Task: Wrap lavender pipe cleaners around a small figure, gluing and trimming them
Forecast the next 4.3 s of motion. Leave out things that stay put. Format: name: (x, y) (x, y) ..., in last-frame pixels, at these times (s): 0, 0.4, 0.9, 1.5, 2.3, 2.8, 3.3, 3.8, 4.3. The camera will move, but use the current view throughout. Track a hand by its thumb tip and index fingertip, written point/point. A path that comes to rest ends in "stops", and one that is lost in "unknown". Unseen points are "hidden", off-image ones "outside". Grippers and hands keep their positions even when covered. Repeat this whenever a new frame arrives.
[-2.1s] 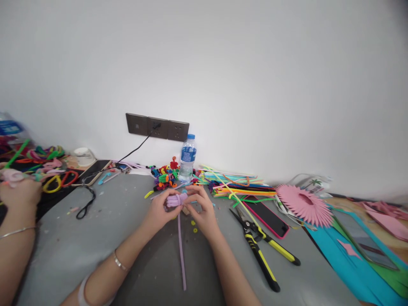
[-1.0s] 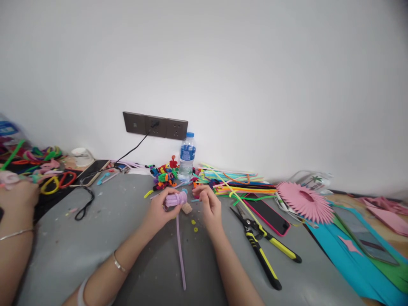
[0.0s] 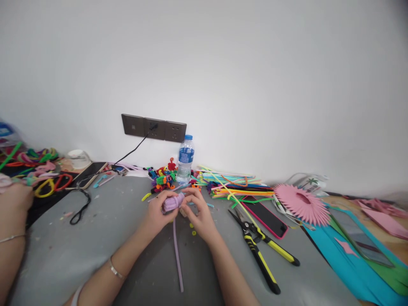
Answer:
right hand: (183, 204)/(182, 208) (182, 204)/(182, 208) (182, 204)/(182, 207) (195, 196)/(191, 205) (180, 207)/(181, 192) (178, 208)/(180, 193) (178, 206)/(180, 194) (178, 206)/(180, 195) (179, 206)/(181, 192)

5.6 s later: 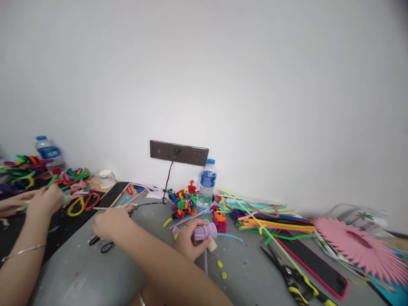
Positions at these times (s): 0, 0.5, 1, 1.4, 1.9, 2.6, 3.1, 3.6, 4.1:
lavender pipe cleaner figure with long stem: hidden hidden hidden (193, 221) (196, 225) (201, 226) (203, 223) (211, 240) (213, 233)
pink hot glue gun: (119, 211) (117, 207) (219, 216) (250, 275) (249, 268) (260, 258) (258, 256) (262, 259) (264, 257)
right hand: (92, 226)/(97, 227) (107, 227)/(107, 223) (211, 230)/(210, 224) (236, 290)/(224, 285) (242, 268)/(222, 265) (252, 261)/(230, 256) (249, 261)/(228, 255) (250, 261)/(229, 253) (251, 258)/(230, 249)

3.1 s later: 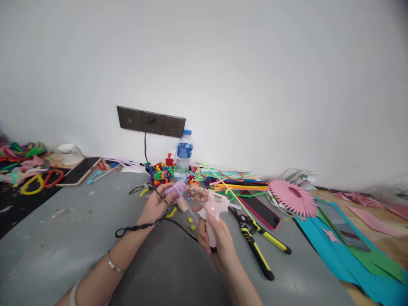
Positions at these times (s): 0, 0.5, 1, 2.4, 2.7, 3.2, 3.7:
lavender pipe cleaner figure with long stem: (176, 190) (183, 204) (183, 197) (176, 190) stops
pink hot glue gun: (212, 207) (214, 209) (215, 207) (202, 215) stops
left hand: (175, 193)/(174, 186) (181, 206)/(176, 201) (181, 197)/(172, 199) (176, 194)/(166, 197) stops
right hand: (210, 214)/(194, 213) (211, 214)/(196, 211) (211, 212)/(196, 208) (200, 223)/(186, 223) (197, 224)/(183, 221) (196, 223)/(183, 226) (197, 224)/(185, 228)

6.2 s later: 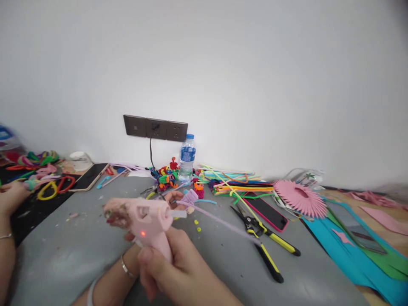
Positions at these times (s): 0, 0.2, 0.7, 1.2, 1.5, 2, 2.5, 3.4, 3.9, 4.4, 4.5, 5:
lavender pipe cleaner figure with long stem: (189, 199) (192, 202) (193, 204) (186, 194) (187, 195) (191, 204) (203, 231) (201, 225) (197, 219) (196, 210) (196, 208) (191, 201)
pink hot glue gun: (144, 221) (117, 203) (94, 216) (98, 219) stops
left hand: (189, 205)/(182, 197) (192, 207)/(185, 200) (193, 210)/(184, 202) (183, 199)/(177, 195) (184, 199)/(175, 200) (187, 207)/(178, 207) (197, 231)/(198, 211) (194, 218)/(189, 212) (190, 213)/(183, 210) (188, 207)/(189, 202) (187, 205)/(188, 201) (186, 200)/(184, 198)
right hand: (133, 250)/(128, 269) (106, 226)/(104, 232) (98, 237)/(108, 205) (154, 270)/(143, 248) (219, 193)/(219, 194) (197, 200)/(195, 204) (194, 222)/(186, 222) (192, 210)/(191, 214) (190, 205)/(191, 204) (191, 209)/(192, 206) (191, 210)/(192, 206) (191, 204)/(193, 200)

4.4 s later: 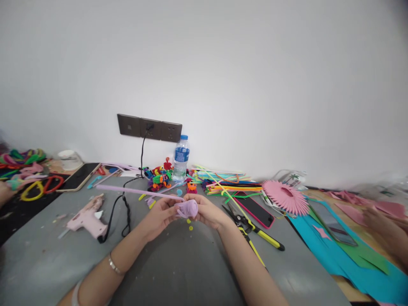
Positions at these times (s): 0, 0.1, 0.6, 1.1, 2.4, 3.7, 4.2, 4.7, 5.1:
lavender pipe cleaner figure with long stem: (188, 209) (188, 207) (184, 201) stops
left hand: (180, 206)/(181, 201) (179, 204)/(181, 200) (178, 200)/(177, 198) (178, 199)/(174, 200) (181, 200)/(170, 207) stops
right hand: (183, 208)/(184, 205) (183, 209)/(184, 205) (183, 203)/(186, 200) (187, 199)/(194, 203) (192, 204)/(189, 209) (186, 209)/(188, 215) stops

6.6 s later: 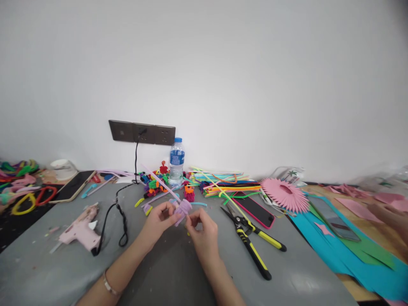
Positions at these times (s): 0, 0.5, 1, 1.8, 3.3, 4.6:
lavender pipe cleaner figure with long stem: (184, 208) (184, 209) (182, 207) (184, 210) (190, 219) (192, 223)
yellow and black cutters: (244, 227) (244, 227) (244, 227) (245, 229) (249, 245) (249, 245)
left hand: (182, 214)/(169, 218) (182, 214)/(169, 218) (180, 211)/(168, 214) (181, 212)/(172, 211) (185, 218)/(178, 210) (186, 221)/(180, 216)
right hand: (190, 218)/(190, 226) (190, 217)/(190, 225) (191, 217)/(194, 219) (245, 235)/(251, 233) (219, 210)/(214, 213) (196, 224)/(197, 219)

